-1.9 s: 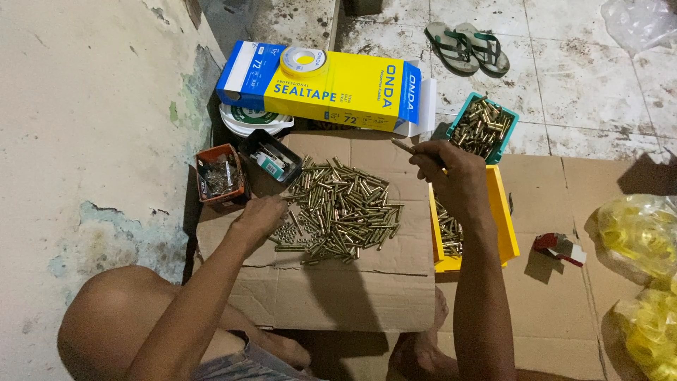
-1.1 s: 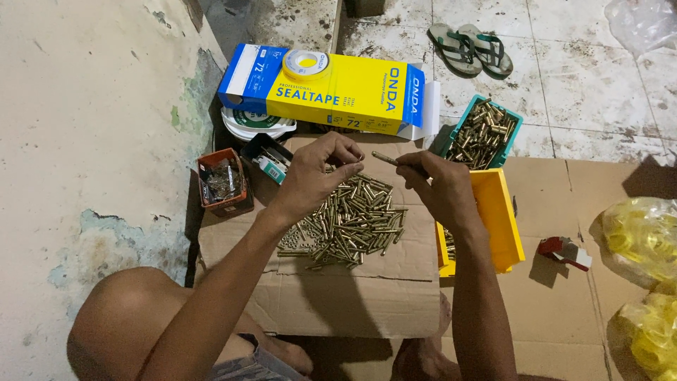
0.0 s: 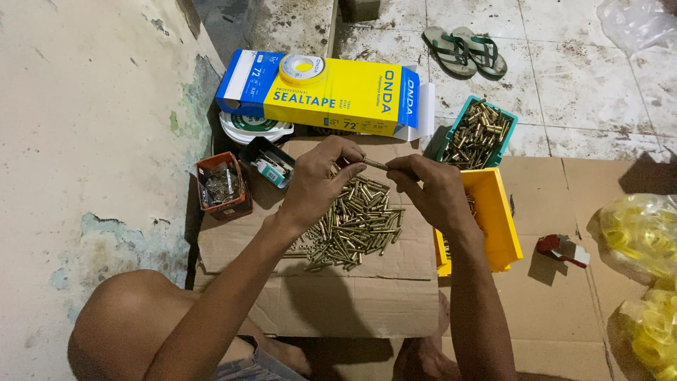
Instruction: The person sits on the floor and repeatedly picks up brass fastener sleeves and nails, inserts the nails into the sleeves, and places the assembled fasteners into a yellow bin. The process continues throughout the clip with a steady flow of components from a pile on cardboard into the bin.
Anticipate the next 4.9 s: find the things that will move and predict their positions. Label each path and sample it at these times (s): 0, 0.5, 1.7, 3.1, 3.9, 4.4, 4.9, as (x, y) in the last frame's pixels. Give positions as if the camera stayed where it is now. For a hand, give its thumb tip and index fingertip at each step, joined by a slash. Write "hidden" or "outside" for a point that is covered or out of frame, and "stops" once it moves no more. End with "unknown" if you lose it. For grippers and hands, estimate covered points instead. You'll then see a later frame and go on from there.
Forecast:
brass anchor bolt with sleeve: (377, 164) (377, 165) (396, 151) (381, 160) (376, 164) stops
small metal washer: (363, 160) (364, 160) (386, 142) (369, 156) (362, 160) stops
left hand: (363, 160)/(360, 157) (360, 157)/(363, 154) (290, 210)/(284, 202) (350, 165)/(354, 154) (356, 159)/(361, 151) (356, 159)/(364, 151) (355, 157)/(358, 149)
right hand: (391, 173)/(388, 165) (390, 174)/(388, 168) (406, 160)/(404, 154) (394, 169)/(390, 160) (391, 170)/(388, 163) stops

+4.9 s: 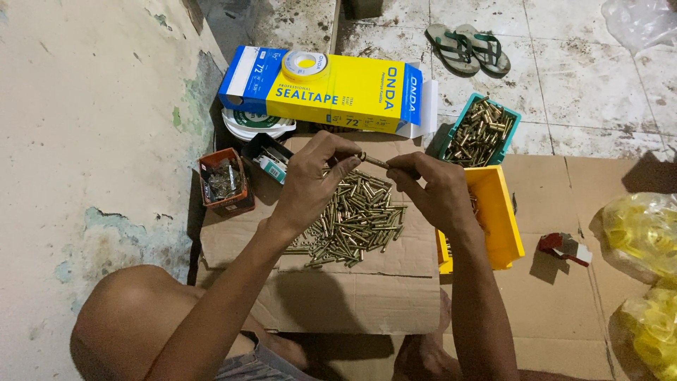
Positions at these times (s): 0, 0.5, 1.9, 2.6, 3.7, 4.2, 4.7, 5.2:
brass anchor bolt with sleeve: (377, 162) (378, 165) (379, 175) (486, 160) hidden hidden hidden hidden
left hand: (357, 154)/(360, 146) (358, 156)/(367, 149) (362, 168)/(368, 165) (335, 172)/(339, 166) (328, 180)/(327, 172) (362, 183)/(366, 177) (343, 165)/(350, 157) (330, 162)/(336, 160)
right hand: (392, 171)/(390, 164) (394, 172)/(391, 165) (394, 183)/(390, 176) (493, 168)/(495, 166) (450, 201)/(452, 195) (395, 180)/(396, 171) (416, 174)/(417, 170) (420, 170)/(423, 167)

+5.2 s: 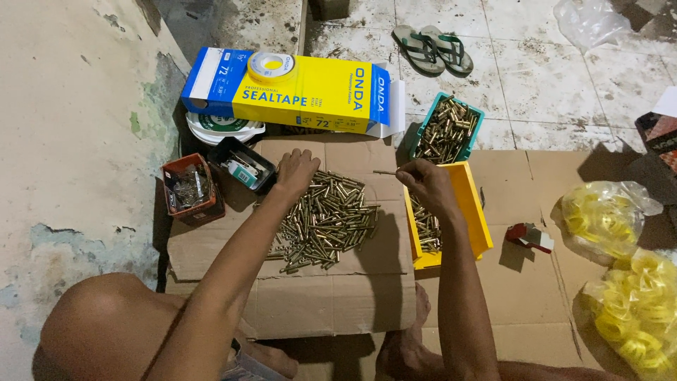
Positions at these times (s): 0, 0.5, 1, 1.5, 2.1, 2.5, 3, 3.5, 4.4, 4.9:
thin brass bolt: (386, 173) (368, 179) (372, 177) (373, 184) (368, 176) (370, 170) (368, 170) (361, 175) (354, 182) (348, 184)
left hand: (307, 169)/(312, 166) (342, 178)/(346, 175) (356, 181)/(359, 176) (374, 188)/(373, 180) (347, 178)/(349, 169) (283, 218)/(280, 213) (286, 226)/(276, 220) (297, 209)/(293, 199) (328, 182)/(319, 181) (330, 182)/(328, 180)
right hand: (396, 175)/(399, 172) (378, 179)/(380, 176) (386, 179)/(387, 176) (377, 188)/(373, 175) (382, 183)/(381, 177) (384, 177)/(382, 171) (383, 178)/(382, 172) (376, 180)/(374, 177) (364, 187)/(361, 182) (360, 189)/(355, 181)

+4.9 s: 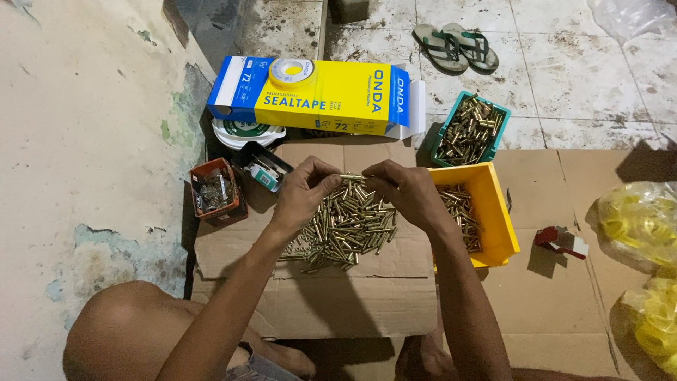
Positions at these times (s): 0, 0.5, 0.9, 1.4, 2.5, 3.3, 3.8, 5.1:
thin brass bolt: (358, 177) (354, 177) (361, 170) (369, 161) (349, 178) (349, 177) (348, 179) (367, 162)
brass sleeve: (351, 177) (349, 176) (355, 169) (364, 160) (345, 177) (345, 176) (344, 178) (365, 159)
small metal washer: hidden hidden hidden hidden hidden (331, 175) (332, 175) (355, 153)
left hand: (339, 175)/(337, 173) (325, 174)/(322, 171) (281, 220)/(285, 208) (268, 232)/(265, 223) (319, 167)/(322, 165) (329, 174)/(328, 170) (324, 169)/(328, 165) (273, 241)/(272, 229)
right hand: (369, 182)/(364, 174) (367, 182)/(361, 175) (372, 174)/(367, 169) (381, 168)/(376, 161) (362, 183)/(358, 178) (361, 182)/(358, 177) (359, 184)/(356, 180) (378, 169)/(373, 164)

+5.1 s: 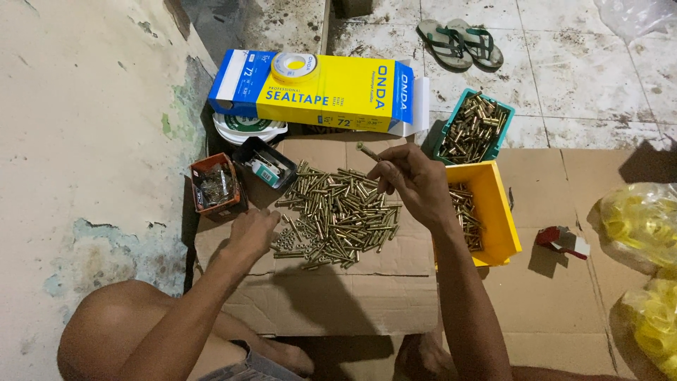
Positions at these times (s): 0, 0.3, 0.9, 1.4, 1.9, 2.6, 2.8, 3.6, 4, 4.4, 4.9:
thin brass bolt: (372, 155) (376, 152) (375, 153) (378, 150) (380, 150) (382, 148) (381, 147) (375, 151) (368, 156) (357, 168) (359, 172)
brass sleeve: (370, 152) (374, 150) (373, 151) (376, 149) (378, 147) (380, 147) (379, 146) (373, 150) (364, 155) (354, 167) (355, 171)
small metal washer: (360, 146) (363, 143) (362, 145) (365, 142) (367, 141) (370, 139) (368, 140) (361, 143) (353, 149) (341, 162) (343, 166)
small hex nut: hidden hidden hidden hidden hidden hidden hidden (330, 175) (327, 161) (329, 162) (340, 166)
left hand: (273, 235)/(273, 223) (278, 240)/(282, 228) (275, 236)/(280, 226) (285, 239)/(292, 229) (289, 242)/(291, 231) (292, 239)/(291, 233) (290, 236)/(287, 232) (325, 177)/(327, 166) (324, 165)/(324, 157) (328, 162)/(329, 157) (340, 168)/(339, 161)
right hand: (383, 162)/(378, 157) (386, 161)/(383, 155) (386, 162)/(384, 155) (390, 159)/(387, 154) (391, 157)/(389, 152) (394, 156)/(391, 151) (393, 157)/(390, 151) (389, 159)/(386, 153) (382, 165)/(379, 159) (372, 174)/(370, 167) (371, 180)/(369, 171)

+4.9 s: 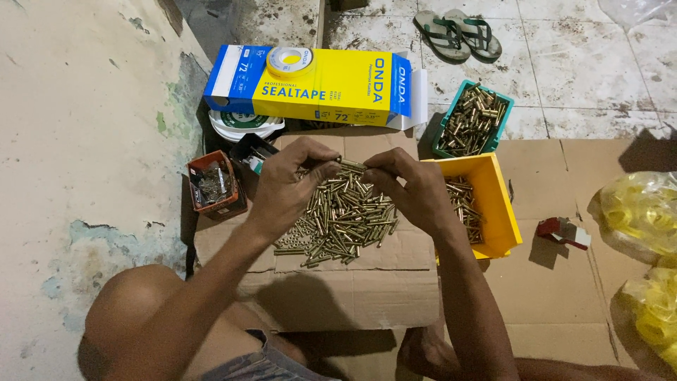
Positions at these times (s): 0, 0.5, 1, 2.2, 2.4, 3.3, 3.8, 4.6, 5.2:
thin brass bolt: (355, 166) (368, 149) (360, 153) (355, 163) (351, 166) (347, 167) (350, 170) (346, 172) (359, 175)
brass sleeve: (352, 165) (365, 148) (356, 152) (352, 162) (348, 165) (344, 166) (347, 170) (342, 171) (356, 175)
small metal washer: (340, 160) (351, 144) (341, 148) hidden hidden hidden hidden hidden hidden
left hand: (336, 162)/(335, 155) (343, 142)/(346, 136) (334, 148)/(338, 139) (332, 153)/(330, 150) (326, 158)/(326, 155) (322, 152)/(326, 152) (328, 167)/(335, 164) (323, 165)/(320, 163) (332, 179)/(335, 176)
right hand: (368, 174)/(366, 164) (381, 155)/(378, 148) (375, 160)/(372, 152) (373, 172)/(369, 168) (369, 172)/(365, 169) (361, 173)/(361, 170) (366, 177)/(365, 170) (362, 177)/(358, 175) (379, 176)/(378, 168)

